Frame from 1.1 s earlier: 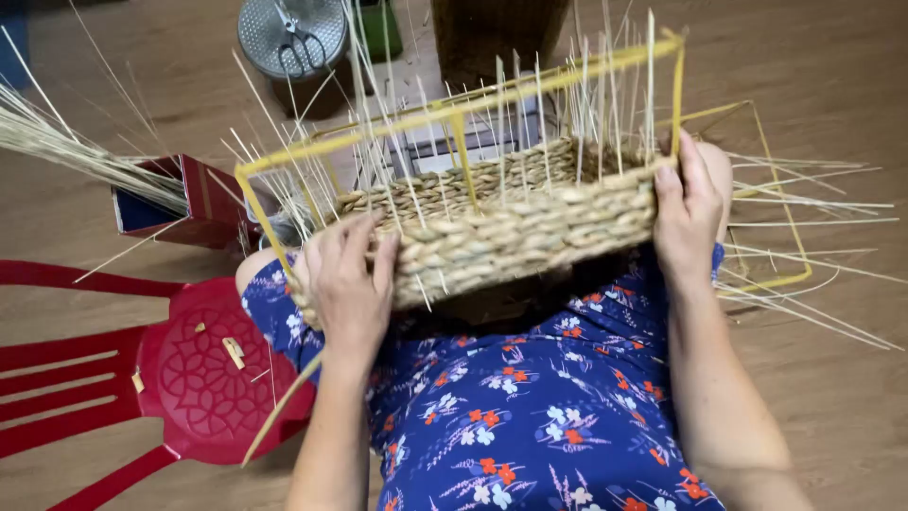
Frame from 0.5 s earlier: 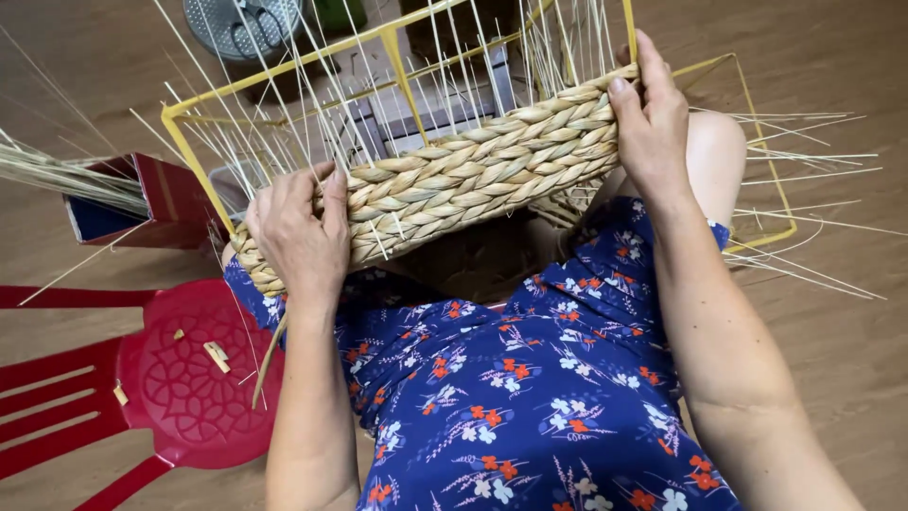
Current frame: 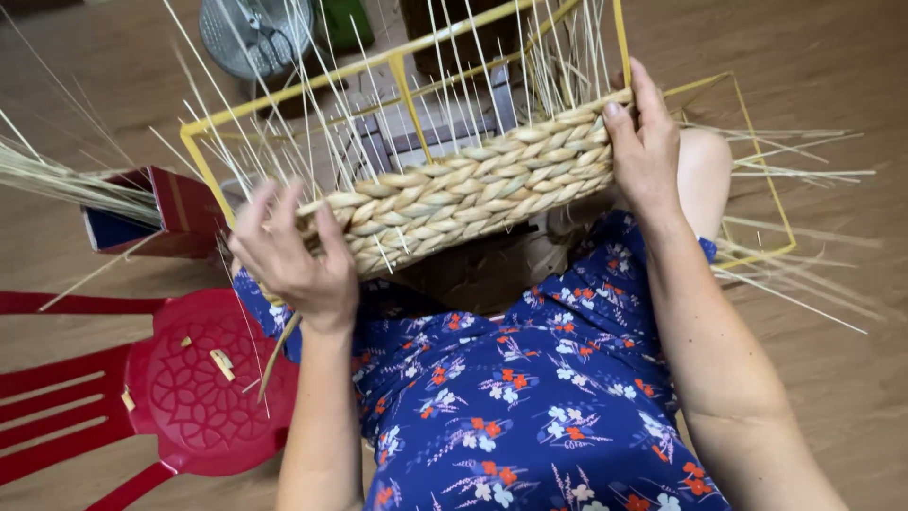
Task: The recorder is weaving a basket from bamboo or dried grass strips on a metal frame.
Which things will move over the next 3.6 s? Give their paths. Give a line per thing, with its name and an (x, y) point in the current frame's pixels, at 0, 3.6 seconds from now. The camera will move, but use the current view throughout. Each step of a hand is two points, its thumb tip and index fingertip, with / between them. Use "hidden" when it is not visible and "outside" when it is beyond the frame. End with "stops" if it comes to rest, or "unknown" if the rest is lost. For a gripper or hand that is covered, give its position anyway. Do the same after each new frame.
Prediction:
partly woven basket on yellow metal frame: (433, 149) outside
left hand: (318, 199)/(294, 183) outside
right hand: (614, 108)/(632, 57) outside

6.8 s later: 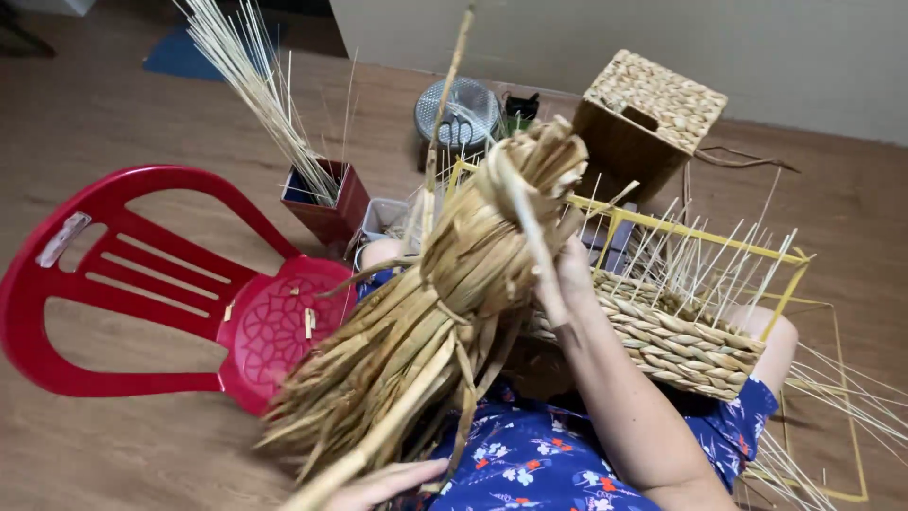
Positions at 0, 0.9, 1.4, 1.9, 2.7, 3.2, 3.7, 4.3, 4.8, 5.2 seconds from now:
tied bundle of dried grass strips: (433, 305) (341, 294) (286, 263) (165, 194) (477, 314) (427, 330) (449, 318) (448, 323) (454, 342) (451, 341)
single dried grass strip: hidden hidden hidden hidden hidden (480, 228) (511, 214) (523, 212) (570, 201) (552, 217)
left hand: (370, 508)/(424, 468) (243, 319)/(280, 271) unknown
right hand: (543, 231)/(528, 224) (526, 284)/(500, 257) (462, 389)/(432, 360) (496, 324)/(474, 293) (517, 330)/(529, 295) (548, 286)/(546, 257) (542, 231)/(548, 216) (566, 211)/(571, 204) (625, 153)/(622, 153) (588, 231)/(581, 198)

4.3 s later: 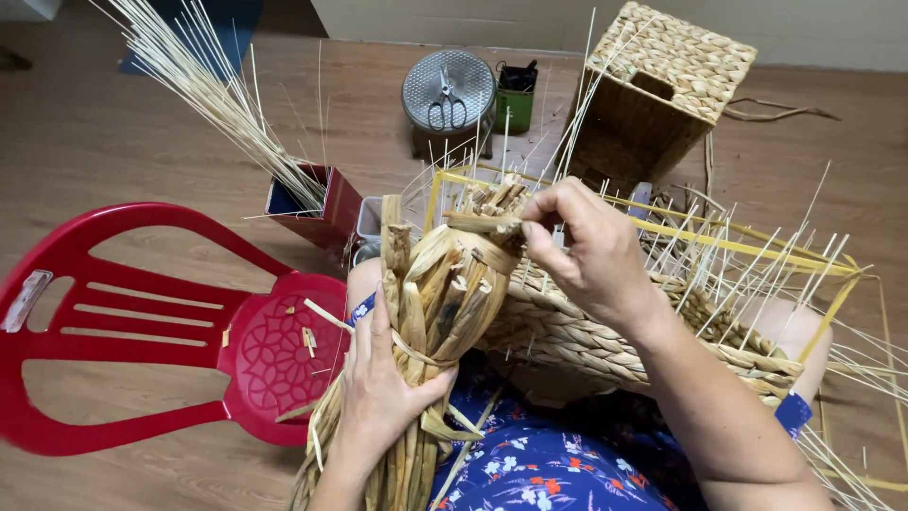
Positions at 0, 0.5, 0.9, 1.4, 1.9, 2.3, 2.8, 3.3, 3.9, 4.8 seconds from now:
tied bundle of dried grass strips: (418, 348) (428, 367) (426, 365) (387, 362) (422, 333) (436, 341) (391, 316) (460, 307) (465, 312) (459, 306)
single dried grass strip: (485, 224) (537, 210) (520, 227) (602, 145) (687, 262) (582, 310) (579, 301) (569, 312) hidden hidden
left hand: (453, 373)/(372, 283) (447, 398)/(390, 300) (446, 390)/(394, 297) (402, 390)/(345, 319) (452, 363)/(366, 268) (412, 369)/(387, 317) (432, 392)/(363, 339) (503, 375)/(417, 287) (512, 366)/(437, 298) (437, 371)/(390, 282)
right hand: (535, 219)/(539, 211) (597, 149)/(594, 149) (561, 242)/(551, 202) (732, 100)/(721, 116) (806, 284)/(785, 256) (486, 383)/(482, 339) (484, 329)/(465, 301) (534, 313)/(528, 304) (569, 254)/(577, 254) (473, 362)/(475, 334)

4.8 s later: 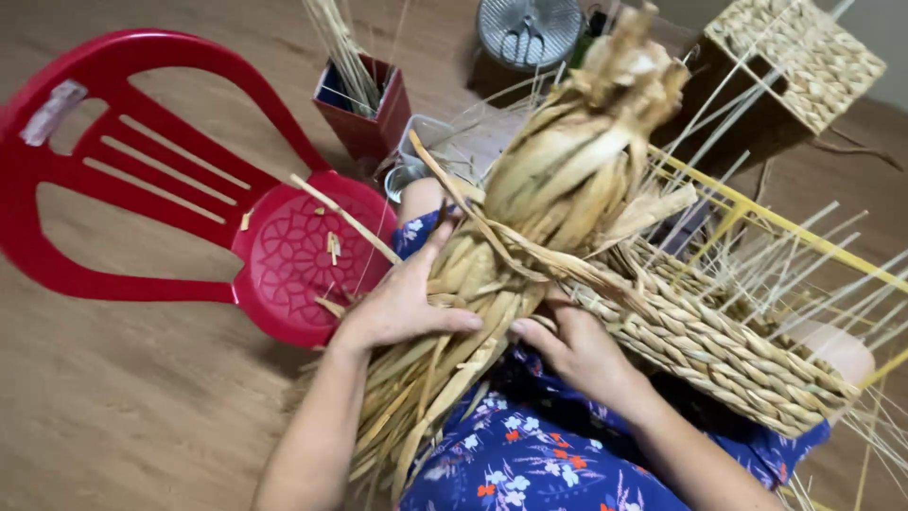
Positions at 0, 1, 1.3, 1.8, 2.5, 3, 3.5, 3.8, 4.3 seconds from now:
tied bundle of dried grass strips: (497, 270) (293, 276) (305, 291) stops
red plastic chair: (241, 220) (241, 220) (241, 220) (203, 232) (267, 252) stops
single dried grass strip: hidden (566, 326) (556, 361) (679, 345) (644, 334) (667, 329) (622, 328) (626, 297) (628, 282)
left hand: (475, 328)/(442, 225) (270, 264)/(238, 240) (85, 291)/(46, 311) (140, 330)/(129, 335) (481, 334)/(485, 310) (510, 223)/(512, 225) (502, 204)/(495, 180) (548, 223)/(543, 203) (499, 225)/(509, 203)
right hand: (515, 328)/(517, 301) (394, 318)/(375, 312) (652, 266)/(622, 261) outside outside outside outside (592, 317)/(630, 280) (650, 332)/(619, 352)

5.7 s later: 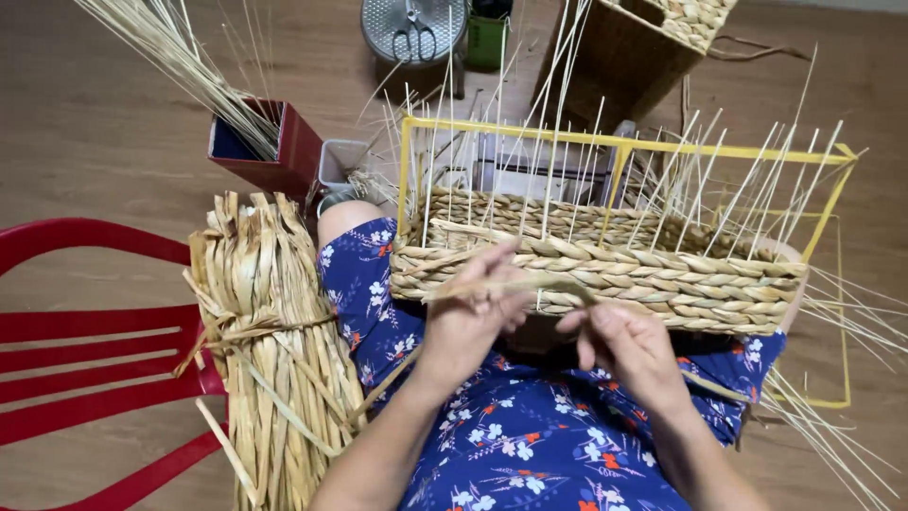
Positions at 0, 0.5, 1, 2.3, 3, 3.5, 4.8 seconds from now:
single dried grass strip: (567, 288) (548, 314) (536, 310) (180, 357) (343, 284) (351, 267) (353, 269)
left hand: (523, 295)/(515, 249) (499, 240)/(516, 219) (420, 200)/(443, 183) (129, 206)/(127, 177) (469, 232)/(469, 221) (486, 246)/(481, 237) (489, 280)/(490, 249)
right hand: (601, 309)/(568, 325) (573, 345)/(548, 378) (571, 345)/(549, 358) (620, 346)/(596, 329) (514, 231)/(511, 201) (537, 265)/(537, 259) (513, 224)/(519, 227)

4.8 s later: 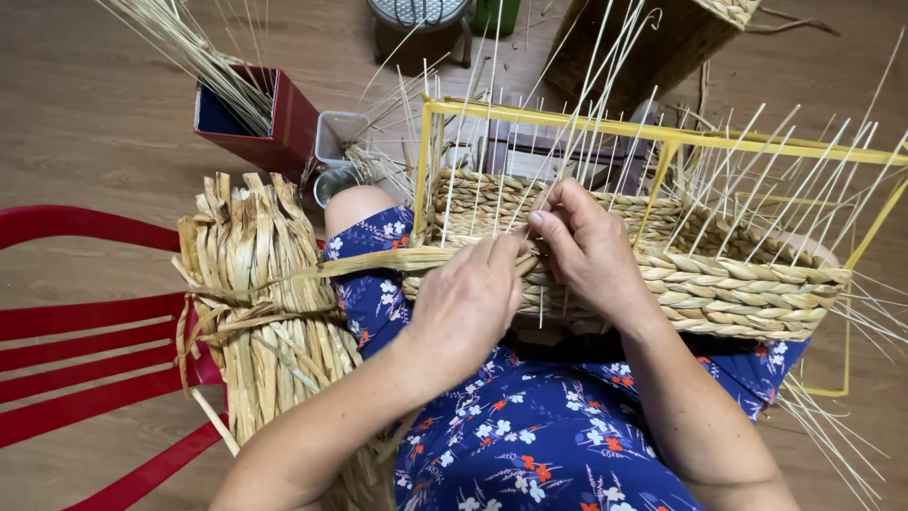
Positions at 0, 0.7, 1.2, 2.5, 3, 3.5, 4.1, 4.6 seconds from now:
single dried grass strip: (362, 261) (343, 258) hidden (337, 278) (310, 290) (381, 165) (314, 200) (387, 251)
left hand: (510, 275)/(514, 242) (473, 261)/(474, 231) (488, 228)/(501, 233) (451, 291)/(442, 270) (451, 271)/(448, 249) (469, 230)/(467, 235) (423, 217)/(418, 158) (369, 251)/(356, 235)
right hand: (536, 213)/(541, 216) (501, 262)/(498, 228) (509, 241)/(508, 228) (506, 222)/(505, 200) (492, 255)/(489, 223) (488, 235)/(495, 220) (481, 229)/(480, 219) (478, 217)/(482, 211)

